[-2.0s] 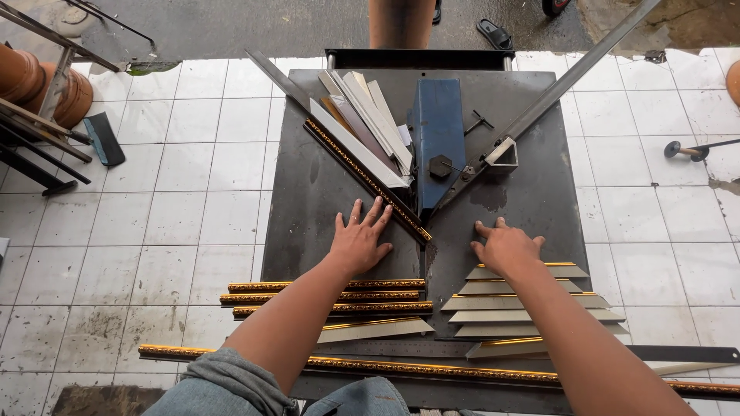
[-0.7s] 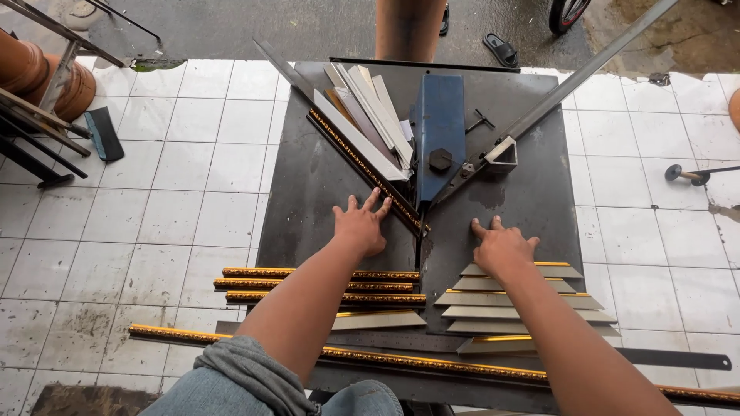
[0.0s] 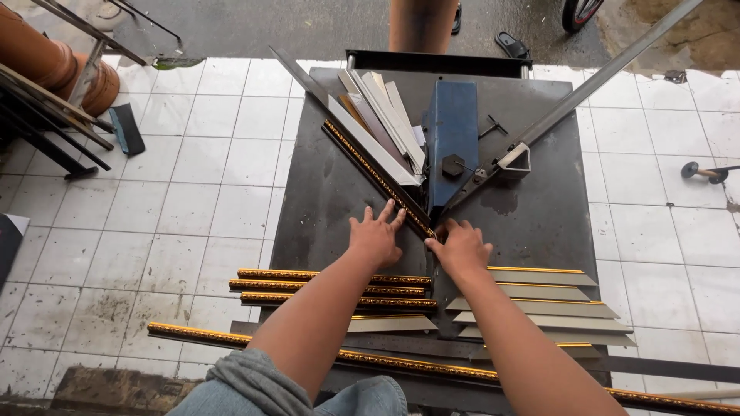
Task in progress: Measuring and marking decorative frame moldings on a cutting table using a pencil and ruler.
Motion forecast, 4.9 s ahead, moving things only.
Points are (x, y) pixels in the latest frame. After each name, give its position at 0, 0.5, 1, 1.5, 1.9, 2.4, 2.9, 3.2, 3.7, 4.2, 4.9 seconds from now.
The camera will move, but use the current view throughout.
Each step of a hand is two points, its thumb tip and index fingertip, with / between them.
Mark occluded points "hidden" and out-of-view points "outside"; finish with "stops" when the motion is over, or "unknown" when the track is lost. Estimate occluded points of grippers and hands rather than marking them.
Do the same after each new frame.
gold ornate molding strip with pale back: (379, 180) (353, 212) (333, 251) (362, 292) (378, 291) (325, 324) (304, 363) (312, 349) (384, 301) (417, 324) (435, 334)
mitered black and cream molding with gold edge: (379, 325) (379, 325) (379, 325) (379, 325) (379, 325) (379, 325) (334, 326) (347, 323) (456, 239) (549, 218) (454, 257)
small molding offcut: (441, 235) (442, 258) (443, 282) stops
left hand: (393, 251)/(402, 213) (378, 240)/(386, 228) (402, 257)/(389, 256) (431, 276)/(419, 267) (413, 275)/(408, 271) (250, 288)/(270, 290) (210, 345)/(233, 345) (219, 331)/(243, 325) (327, 270)/(352, 272) (348, 273)/(371, 272) (353, 278)/(379, 277)
right hand: (429, 240)/(442, 236) (439, 277)/(445, 266) (457, 272)/(462, 276) (538, 252)/(494, 296) (516, 244)/(500, 276) (392, 340)/(387, 327) (378, 342)/(374, 319) (375, 327)/(382, 318) (460, 269)/(446, 264) (505, 257)/(492, 240) (455, 291)/(436, 266)

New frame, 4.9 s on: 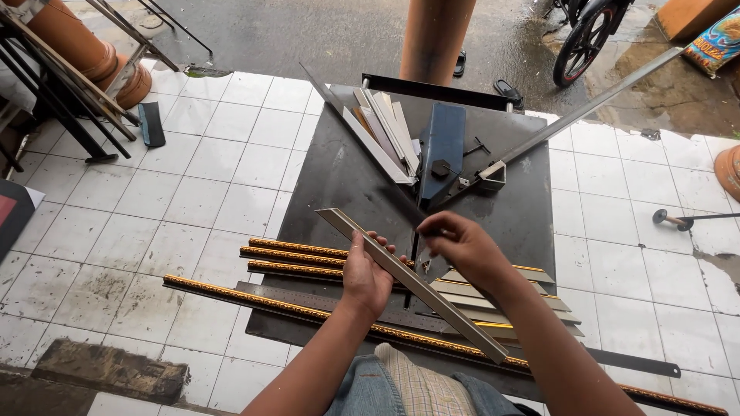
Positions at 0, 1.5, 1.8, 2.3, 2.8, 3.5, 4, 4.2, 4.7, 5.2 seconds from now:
gold ornate molding strip with pale back: (413, 283) (374, 339) (375, 339) (377, 301) (384, 278) (381, 274) (377, 275) (377, 288) (378, 281) (376, 278)
mitered black and cream molding with gold edge: (434, 229) (370, 322) (372, 321) (375, 287) (376, 261) (373, 257) (369, 259) (368, 269) (378, 274) (376, 271)
black pencil: hidden hidden hidden (419, 244) (420, 277) (421, 272) (416, 272) hidden hidden hidden
left hand: (353, 233)/(373, 236) (316, 285)/(316, 298) (316, 284)/(316, 297) (313, 247)/(325, 243) (326, 235)/(348, 237) (321, 235)/(347, 231) (315, 243)/(340, 228) (317, 233)/(345, 244) (339, 242)/(351, 225) (338, 235)/(351, 219)
right hand: (430, 243)/(418, 224) (422, 318)/(422, 312) (415, 316)/(421, 309) (412, 246)/(411, 244) (395, 284)/(395, 273) (395, 280)/(396, 271) (389, 281)/(397, 273) (367, 254)/(369, 233) (315, 225)/(309, 216) (313, 220)/(299, 203)

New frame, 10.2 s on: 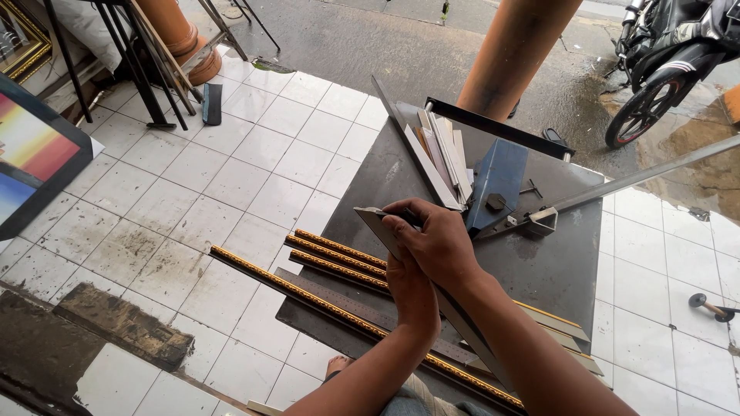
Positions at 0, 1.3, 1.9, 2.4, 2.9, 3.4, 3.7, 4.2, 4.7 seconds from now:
gold ornate molding strip with pale back: (435, 298) (429, 289) (419, 263) (431, 246) (404, 243) (400, 238) stops
mitered black and cream molding with gold edge: (444, 295) (429, 273) (412, 238) (425, 221) (395, 221) (394, 217) stops
black pencil: hidden hidden (473, 274) (488, 252) (565, 262) (549, 265) (554, 283) (543, 267) (532, 270)
left hand: (400, 231)/(415, 242) (381, 216)/(398, 217) (358, 186)/(374, 194) (456, 246)/(448, 237) (420, 242)/(417, 233) (411, 237)/(409, 228) stops
right hand: (388, 217)/(386, 207) (399, 223)/(397, 204) (446, 281)/(442, 276) (455, 265)/(457, 261) (570, 239)/(539, 223) (575, 242)/(524, 257) (517, 259)/(508, 255) (500, 279)/(495, 267) (499, 281)/(492, 276)

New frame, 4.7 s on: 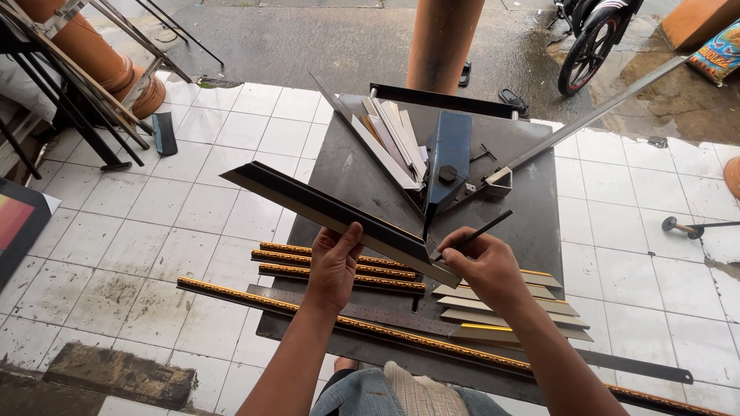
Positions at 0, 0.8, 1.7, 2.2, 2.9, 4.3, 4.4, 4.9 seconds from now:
gold ornate molding strip with pale back: (340, 231) (342, 229) (344, 230) (341, 232) (348, 257) (379, 296) (356, 299) (341, 256)
mitered black and cream molding with gold edge: (332, 210) (334, 210) (335, 211) (335, 213) (344, 240) (400, 267) (409, 279) (389, 321)
black pencil: (473, 236) (474, 235) (473, 235) (483, 227) (488, 258) hidden hidden hidden
left hand: (356, 228)/(351, 217) (359, 228)/(353, 215) (362, 229)/(354, 215) (361, 229)/(354, 218) (369, 252)/(358, 248) (405, 283)/(388, 287) (374, 281)/(362, 291) (352, 248)/(357, 251)
right hand: (444, 253)/(438, 250) (445, 253)/(440, 249) (447, 255)/(439, 252) (455, 239)/(450, 240) (477, 257)/(472, 268) (440, 299)/(435, 284) (444, 305)/(439, 291) (401, 295)/(399, 291)

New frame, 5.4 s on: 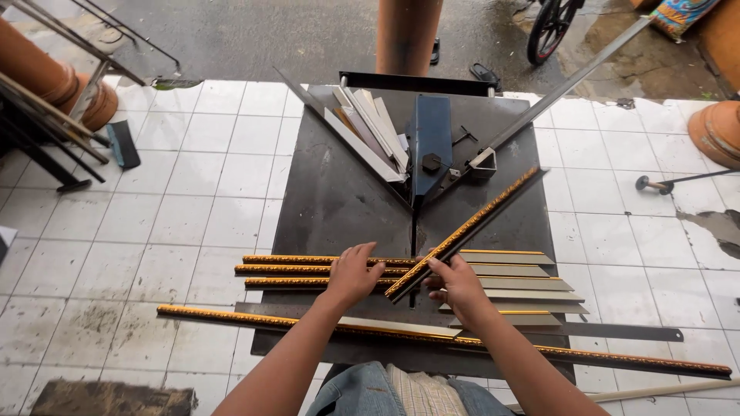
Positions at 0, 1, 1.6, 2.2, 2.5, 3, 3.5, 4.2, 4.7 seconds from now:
gold ornate molding strip with pale back: (465, 233) (441, 235) (424, 258) (424, 258) (424, 258) (424, 258) (424, 258) (442, 241) (437, 241)
metal sliding stop block: (482, 162) (482, 162) (481, 167) (480, 163) (483, 161) (496, 143) (502, 137) (502, 131) (502, 131)
left hand: (385, 262)/(376, 245) (373, 244)/(376, 238) (460, 216)/(467, 191) (474, 191)/(470, 164) (477, 191)/(472, 169) (479, 189)/(469, 172) (481, 191)/(470, 173) (385, 256)/(380, 239) (373, 258)/(372, 254)
right hand: (428, 260)/(428, 255) (438, 227)/(441, 227) (473, 156)/(474, 153) (467, 144)/(466, 146) (478, 143)/(478, 142) (477, 142)/(483, 133) (485, 142)/(488, 132) (484, 207)/(480, 204) (452, 223)/(450, 223)

